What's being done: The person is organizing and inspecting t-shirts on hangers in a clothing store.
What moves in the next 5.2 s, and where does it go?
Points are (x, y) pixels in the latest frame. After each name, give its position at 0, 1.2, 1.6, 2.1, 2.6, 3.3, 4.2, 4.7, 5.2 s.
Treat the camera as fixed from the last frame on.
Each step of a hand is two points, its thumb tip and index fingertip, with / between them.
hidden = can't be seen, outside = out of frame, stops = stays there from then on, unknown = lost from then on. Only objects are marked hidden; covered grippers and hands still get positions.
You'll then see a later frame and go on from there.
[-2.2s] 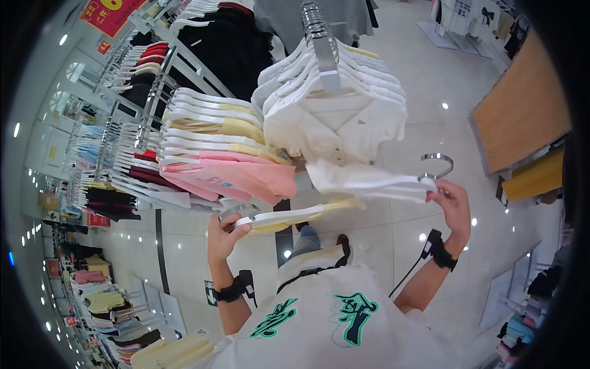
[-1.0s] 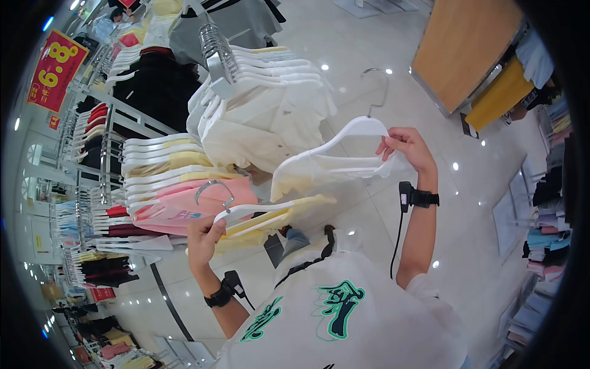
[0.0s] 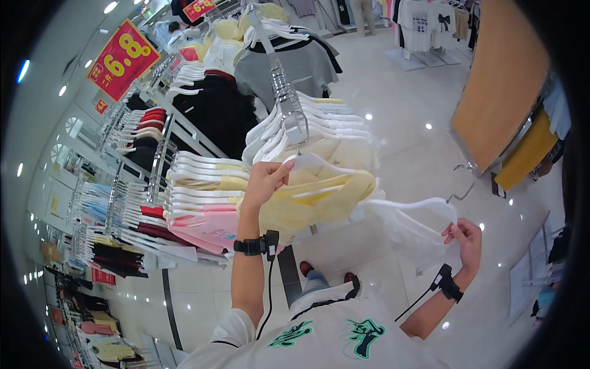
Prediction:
pale yellow top on hanger: (316, 196) (295, 189) stops
white top on hanger: (413, 231) (274, 259) (244, 268) (222, 246) (209, 241) (177, 248) (203, 238) (201, 237) (206, 244)
left hand: (291, 161)/(284, 182) (257, 269)/(256, 263) (225, 291)/(230, 273) (215, 271)/(219, 262) (187, 268)/(193, 257) (256, 274)/(256, 262) (198, 285)/(199, 268) (202, 283)/(204, 266) (198, 274)/(209, 260)
right hand: (454, 223)/(450, 226) (294, 244)/(293, 245) (251, 258)/(253, 257) (243, 199)/(249, 204) (246, 197)/(252, 201) (189, 211)/(198, 212) (224, 190)/(235, 188) (219, 192)/(229, 189) (213, 217)/(217, 213)

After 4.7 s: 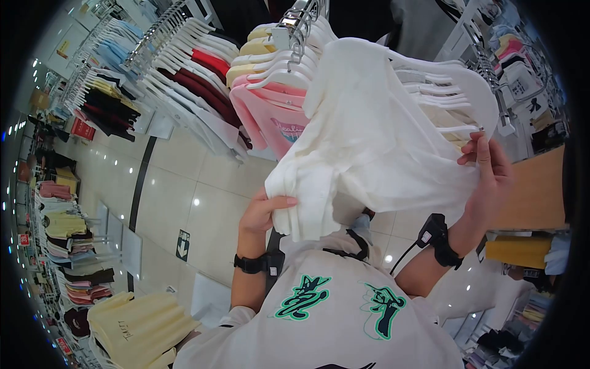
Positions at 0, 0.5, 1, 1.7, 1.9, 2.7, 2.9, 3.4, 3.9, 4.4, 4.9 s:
white top on hanger: (369, 143) (370, 157) (368, 146) (368, 151) (367, 143) (400, 148) (408, 156) (405, 151) (386, 170) (440, 191) (456, 182)
left hand: (292, 199)/(298, 173) (297, 184)/(320, 170) (275, 204)/(272, 173) (272, 187)/(298, 171) (301, 189)/(319, 194) (316, 132)/(317, 142) (332, 118)/(330, 128) (332, 112)/(332, 122) (338, 174)/(341, 179) (330, 205)/(329, 208) (373, 169)/(371, 169)
right hand: (484, 134)/(474, 132) (447, 145)/(441, 140) (472, 140)/(463, 136) (459, 142)/(451, 139) (465, 144)/(457, 140) (486, 174)/(479, 166) (486, 184)/(480, 174) (486, 180)/(479, 168) (457, 182)/(454, 177) (482, 197)/(478, 197) (499, 190)/(494, 189)

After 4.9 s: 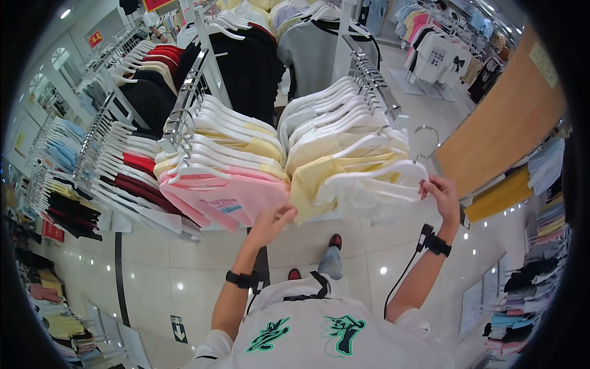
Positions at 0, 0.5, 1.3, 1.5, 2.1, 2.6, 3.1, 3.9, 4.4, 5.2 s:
pale yellow top on hanger: (336, 172) (358, 174) (364, 189) (360, 189) (366, 175) (382, 156) (388, 155) (394, 154) (397, 146) (397, 146)
white top on hanger: (376, 194) (401, 223) (430, 215) (428, 213) (393, 149) (385, 144) (388, 146) (374, 163) (357, 181) (370, 160)
cream buttoned top on hanger: (327, 148) (327, 148) (327, 148) (327, 148) (327, 148) (327, 148) (327, 148) (327, 148) (369, 144) (366, 141)
left hand: (291, 217)/(293, 217) (328, 169)/(334, 155) (317, 170)/(326, 162) (313, 167)/(323, 160) (322, 173)/(325, 163) (333, 150)/(330, 131) (324, 160)/(312, 149) (342, 140)/(329, 158) (311, 164)/(300, 163) (328, 154)/(325, 144)
right hand: (425, 177)/(421, 178) (442, 219)/(438, 220) (458, 205)/(456, 207) (456, 209)/(453, 208) (405, 147)/(404, 142) (405, 142)/(405, 132) (407, 165)/(406, 155) (403, 167)/(401, 171) (405, 141)/(406, 134) (399, 133)/(400, 127)

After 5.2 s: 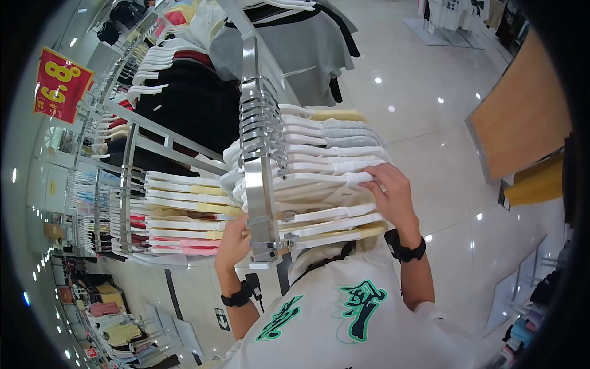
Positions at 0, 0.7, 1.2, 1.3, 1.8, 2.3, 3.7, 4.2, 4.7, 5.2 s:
cream buttoned top on hanger: (323, 187) (324, 184) (322, 189) (324, 189) (325, 194) (326, 194) (333, 210) stops
light grey top on hanger: (332, 141) (332, 141) (332, 141) (332, 141) (332, 141) (332, 141) (332, 141) (328, 164) (326, 164) (321, 163)
left hand: (257, 229)/(257, 212) (256, 225)/(258, 214) (260, 223)/(261, 212) (258, 227)/(259, 214) (255, 225)/(254, 213) (253, 224)/(251, 210) (257, 182)/(255, 165) (256, 181)/(252, 161) (256, 180)/(251, 164) (264, 179)/(261, 164)
right hand: (365, 180)/(367, 170) (369, 177)/(372, 165) (368, 191)/(368, 171) (374, 192)/(372, 175) (373, 196)/(365, 181) (373, 200)/(365, 186) (364, 196)/(368, 188) (356, 211)/(367, 165) (361, 201)/(371, 143) (357, 192)/(365, 142)

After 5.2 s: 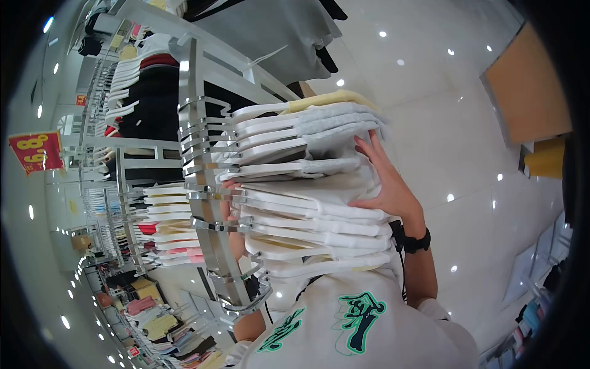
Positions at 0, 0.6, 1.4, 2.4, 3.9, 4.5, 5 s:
pink printed t-shirt on hanger: (180, 259) (180, 259) (180, 259) (192, 275) (174, 274) stops
yellow t-shirt on hanger: hidden hidden (176, 270) (176, 270) (170, 249) (177, 241) (179, 244)
left hand: (237, 203)/(236, 180) (241, 244)/(225, 214) (242, 293)/(222, 273) (300, 311)/(302, 310) unknown
right hand: (350, 201)/(357, 137) (344, 239)/(352, 162) (298, 281)/(302, 262) (187, 254)/(171, 247) (173, 246)/(173, 233) (165, 213)/(178, 204) (167, 252)/(164, 243)

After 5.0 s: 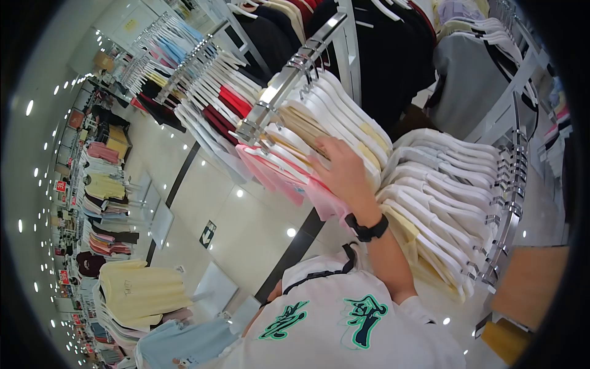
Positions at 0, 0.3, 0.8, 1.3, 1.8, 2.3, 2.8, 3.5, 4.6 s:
pink printed t-shirt on hanger: (288, 184) (288, 184) (291, 177) (289, 181) (289, 181) (269, 184) (237, 195) (226, 187) (191, 146)
pink t-shirt on hanger: (290, 171) (290, 171) (295, 162) (298, 154) (302, 158) (277, 135) stops
yellow t-shirt on hanger: (295, 153) (297, 149) (275, 114) stops
bluish-white printed t-shirt on hanger: (207, 146) (207, 146) (207, 146) (207, 146) (207, 146) (207, 146) (207, 146) (207, 146) (168, 161)
right hand: (313, 154)/(319, 141) (318, 147)/(329, 150) (309, 169)/(315, 162) (323, 150)/(331, 150) (322, 156)/(328, 157) (316, 165)/(322, 157) (287, 173)/(298, 154) (244, 184)/(246, 176) (173, 162)/(169, 158)

